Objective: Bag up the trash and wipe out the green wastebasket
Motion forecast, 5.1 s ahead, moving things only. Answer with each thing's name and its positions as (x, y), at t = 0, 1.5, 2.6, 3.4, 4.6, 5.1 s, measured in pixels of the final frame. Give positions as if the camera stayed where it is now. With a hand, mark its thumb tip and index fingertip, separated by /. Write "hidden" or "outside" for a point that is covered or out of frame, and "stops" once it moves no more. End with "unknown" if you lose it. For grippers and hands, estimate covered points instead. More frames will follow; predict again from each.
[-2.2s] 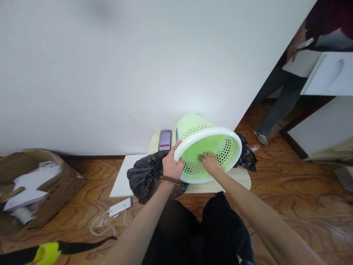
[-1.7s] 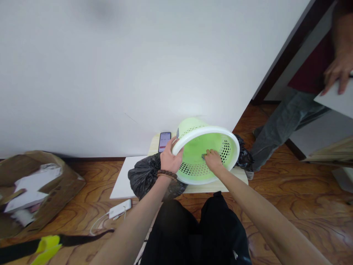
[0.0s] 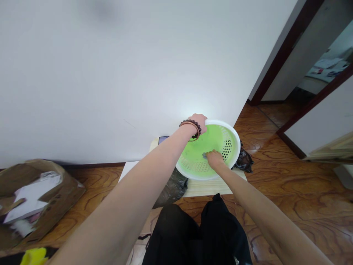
small gray wiping cloth: (205, 155) (186, 156) (193, 159) (193, 158) (199, 156) (192, 157)
left hand: (203, 130)/(205, 125) (215, 121)/(209, 118) (213, 123)/(206, 119) (213, 123)/(206, 119) (216, 123)/(206, 122) (210, 124)/(202, 123)
right hand: (210, 157)/(207, 158) (189, 159)/(188, 159) (194, 162)/(194, 160) (197, 159)/(195, 160) (204, 158)/(201, 158) (198, 158)/(194, 158)

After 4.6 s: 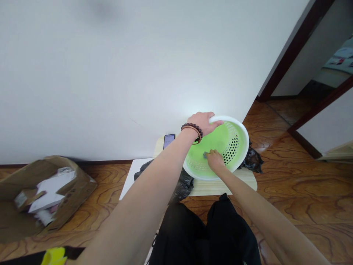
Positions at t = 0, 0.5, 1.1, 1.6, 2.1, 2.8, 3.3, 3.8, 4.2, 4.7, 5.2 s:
green wastebasket with white rim: (216, 147) (213, 147) (215, 149) (210, 149) (213, 148) (211, 148) (209, 148) stops
small gray wiping cloth: (205, 155) (198, 156) (199, 156) (204, 157) (208, 153) (195, 156) (193, 156) (200, 156) (205, 153) (201, 159) (207, 154)
left hand: (224, 122)/(214, 119) (219, 122)/(209, 121) (215, 126)/(205, 125) (201, 128)/(211, 118) (214, 120)/(218, 105) (206, 124)/(203, 125) (207, 124)/(202, 125) (204, 125)/(201, 126) (203, 126)/(200, 127) (201, 131)/(197, 130) (208, 124)/(211, 113)
right hand: (210, 157)/(207, 157) (204, 157)/(200, 157) (205, 159)/(200, 157) (208, 159)/(205, 158) (211, 158)/(210, 157) (199, 158)/(197, 156) (196, 158)/(196, 157) (204, 158)/(203, 158) (210, 154)/(207, 153) (206, 160)/(204, 159) (211, 155)/(211, 155)

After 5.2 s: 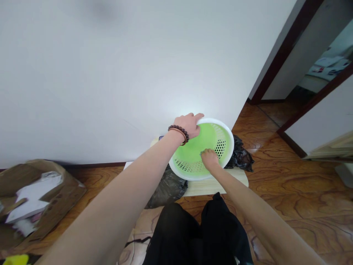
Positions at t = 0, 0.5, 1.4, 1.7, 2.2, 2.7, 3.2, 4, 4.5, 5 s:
small gray wiping cloth: (202, 154) (198, 153) (198, 155) (189, 156) (195, 155) (202, 152) (196, 157) (208, 145) (201, 152) (186, 157)
left hand: (202, 125)/(205, 114) (213, 125)/(203, 124) (211, 128)/(202, 126) (210, 128)/(202, 125) (209, 128)/(202, 125) (202, 129)/(197, 127) (194, 134)/(188, 123) (214, 129)/(209, 126) (213, 129)/(208, 127) (213, 133)/(209, 129)
right hand: (206, 155)/(205, 155) (201, 154)/(200, 154) (202, 155)/(201, 156) (194, 158)/(193, 158) (198, 157)/(197, 156) (204, 153)/(204, 154) (201, 158)/(199, 159) (210, 146)/(210, 146) (203, 152)/(202, 153) (188, 158)/(188, 158)

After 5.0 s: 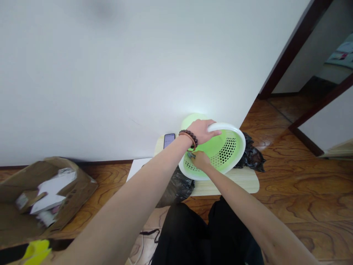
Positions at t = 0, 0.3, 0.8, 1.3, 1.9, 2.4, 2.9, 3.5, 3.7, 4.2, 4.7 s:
green wastebasket with white rim: (212, 148) (210, 147) (211, 147) (210, 148) (211, 147) (210, 147) (210, 151) (209, 164) (209, 175) (226, 190) (239, 193)
small gray wiping cloth: (191, 156) (208, 149) (193, 153) (199, 153) (207, 153) (193, 153) (201, 157) (203, 167) (202, 167) (214, 176) hidden
left hand: (221, 131)/(216, 126) (198, 123)/(192, 114) (203, 127)/(207, 117) (208, 126)/(203, 120) (207, 129)/(202, 123) (202, 132)/(197, 124) (190, 142)/(186, 139) (183, 194)/(180, 180) (188, 220)/(180, 198) (204, 226)/(197, 207) (212, 215)/(203, 201)
right hand: (193, 157)/(193, 157) (212, 151)/(211, 152) (196, 156)/(195, 154) (214, 151)/(212, 152) (211, 156)/(210, 157) (195, 156)/(194, 156) (206, 160)/(204, 160) (212, 169)/(208, 168) (212, 169)/(207, 168) (222, 178)/(220, 177) (222, 176)/(219, 175)

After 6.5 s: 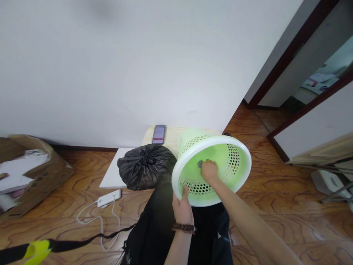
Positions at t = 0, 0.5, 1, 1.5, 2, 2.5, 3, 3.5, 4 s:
green wastebasket with white rim: hidden hidden (211, 165) (212, 161) (210, 162) (208, 162) (204, 153) (199, 143) (202, 151)
small gray wiping cloth: (200, 164) (200, 165) (191, 166) (195, 165) (196, 167) (198, 165) (190, 158) (185, 152) (185, 158)
right hand: (203, 167)/(202, 167) (203, 167)/(201, 166) (195, 168)/(193, 168) (200, 167)/(198, 167) (202, 169)/(200, 168) (203, 167)/(201, 166) (195, 160)/(193, 159) (189, 153)/(188, 154) (190, 159)/(188, 159)

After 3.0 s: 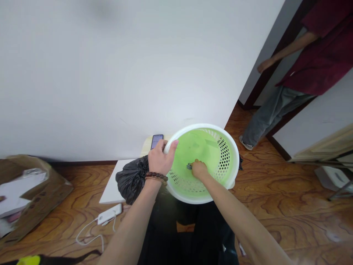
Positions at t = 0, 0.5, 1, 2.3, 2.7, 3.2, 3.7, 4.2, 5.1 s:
green wastebasket with white rim: (201, 163) (195, 153) (199, 161) (193, 165) (190, 160) (191, 153) (192, 148) stops
small gray wiping cloth: (190, 166) (184, 161) (184, 166) (180, 166) (179, 168) (186, 164) (196, 149) (179, 157) (180, 156)
left hand: (176, 144)/(171, 148) (174, 132)/(173, 126) (193, 128)/(196, 115) (193, 129)/(197, 120) (188, 127)/(192, 117) (188, 129)/(186, 123) (182, 130)/(186, 126) (186, 127)/(190, 124) (183, 129)/(186, 125)
right hand: (195, 168)/(193, 167) (189, 161)/(187, 162) (189, 168)/(188, 167) (186, 167)/(183, 167) (185, 169)/(183, 168) (193, 165)/(191, 164) (198, 150)/(197, 151) (184, 158)/(184, 158) (185, 158)/(184, 158)

